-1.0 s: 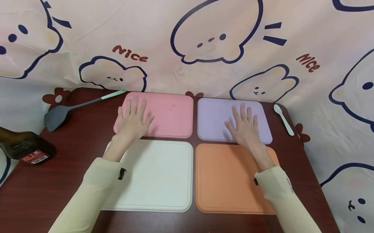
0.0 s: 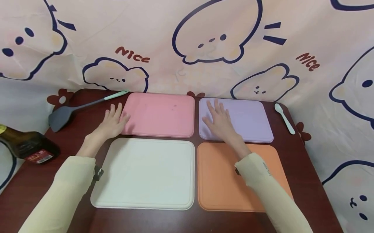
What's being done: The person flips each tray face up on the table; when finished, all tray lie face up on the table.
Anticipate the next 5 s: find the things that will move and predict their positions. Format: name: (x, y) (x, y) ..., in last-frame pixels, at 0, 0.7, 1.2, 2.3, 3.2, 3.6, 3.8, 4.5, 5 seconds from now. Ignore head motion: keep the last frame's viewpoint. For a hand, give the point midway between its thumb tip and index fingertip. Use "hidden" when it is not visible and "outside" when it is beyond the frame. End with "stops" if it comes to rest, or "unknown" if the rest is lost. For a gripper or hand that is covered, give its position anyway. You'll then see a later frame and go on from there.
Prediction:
pink tray: (157, 115) (157, 115) (157, 115) (154, 111) (153, 100) (155, 92) (159, 91) (168, 82) (170, 80)
right hand: (202, 110) (180, 110) (182, 109) (181, 115) (163, 115) (153, 113) (155, 109) (170, 103) (175, 100)

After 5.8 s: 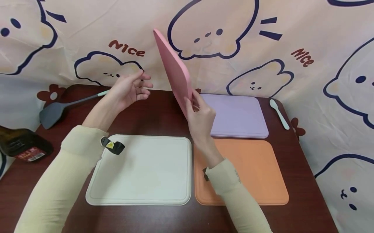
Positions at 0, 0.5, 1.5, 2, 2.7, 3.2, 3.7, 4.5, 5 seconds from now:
pink tray: (176, 74) (181, 77) (183, 82) (184, 87) (164, 103) (153, 106) (150, 112) stops
left hand: (144, 75) (146, 100) (147, 112) (146, 110) (122, 103) (114, 102) (113, 107) stops
right hand: (184, 93) (195, 91) (210, 91) (209, 99) (204, 106) (190, 116) (186, 119) (185, 124) (185, 118)

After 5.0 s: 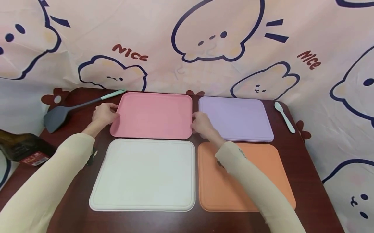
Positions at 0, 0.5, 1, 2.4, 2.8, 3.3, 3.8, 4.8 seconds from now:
purple tray: (235, 119) (235, 119) (235, 119) (237, 116) (239, 114) (243, 111) (246, 108) (273, 91)
left hand: (114, 110) (125, 104) (177, 109) (197, 106) (203, 104) (210, 99) (216, 94) (205, 99)
right hand: (188, 122) (216, 110) (251, 113) (265, 121) (256, 117) (228, 127) (237, 122) (289, 100)

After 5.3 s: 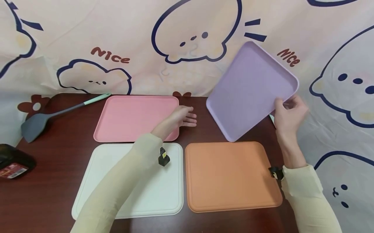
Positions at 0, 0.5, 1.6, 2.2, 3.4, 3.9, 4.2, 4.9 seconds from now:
purple tray: (251, 91) (237, 97) (223, 119) stops
left hand: (189, 109) (191, 115) (183, 118) (183, 116) (192, 173) (183, 170) (186, 168) (193, 177)
right hand: (275, 97) (262, 107) (256, 129) (256, 130) (264, 163) (267, 164) stops

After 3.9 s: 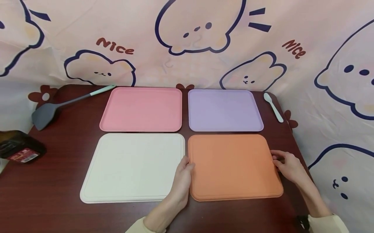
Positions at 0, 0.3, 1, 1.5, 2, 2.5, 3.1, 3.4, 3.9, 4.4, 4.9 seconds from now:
orange tray: (233, 166) (236, 168) (236, 168) (237, 170) (238, 170) (234, 163) (238, 157) (241, 155) (252, 154) (283, 150) (292, 147)
left hand: (185, 159) (188, 158) (194, 166) (196, 168) (195, 162) (194, 151) (206, 140) (212, 139) (230, 141) (210, 145) (200, 155)
right hand: (269, 157) (269, 156) (269, 159) (269, 160) (269, 159) (257, 166) (234, 189) (243, 188) (276, 186) (309, 187) (323, 173)

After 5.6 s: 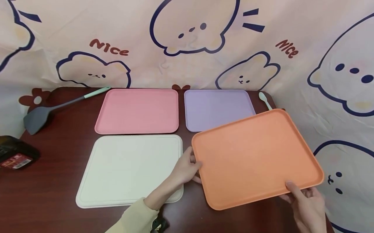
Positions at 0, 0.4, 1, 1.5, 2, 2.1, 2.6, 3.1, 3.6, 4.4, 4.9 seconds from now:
orange tray: (256, 160) (245, 167) (236, 168) stops
white tray: (133, 170) (133, 170) (133, 170) (133, 170) (133, 170) (133, 170) (133, 170) (133, 170) (133, 170) (132, 168) (125, 170)
left hand: (199, 157) (195, 157) (188, 153) (186, 150) (186, 152) (186, 152) (173, 151) (120, 150) (74, 165) (78, 169) unknown
right hand: (287, 175) (290, 174) (278, 178) (277, 176) (277, 177) (277, 177) (278, 171) (230, 161) (175, 171) (167, 177) (167, 179)

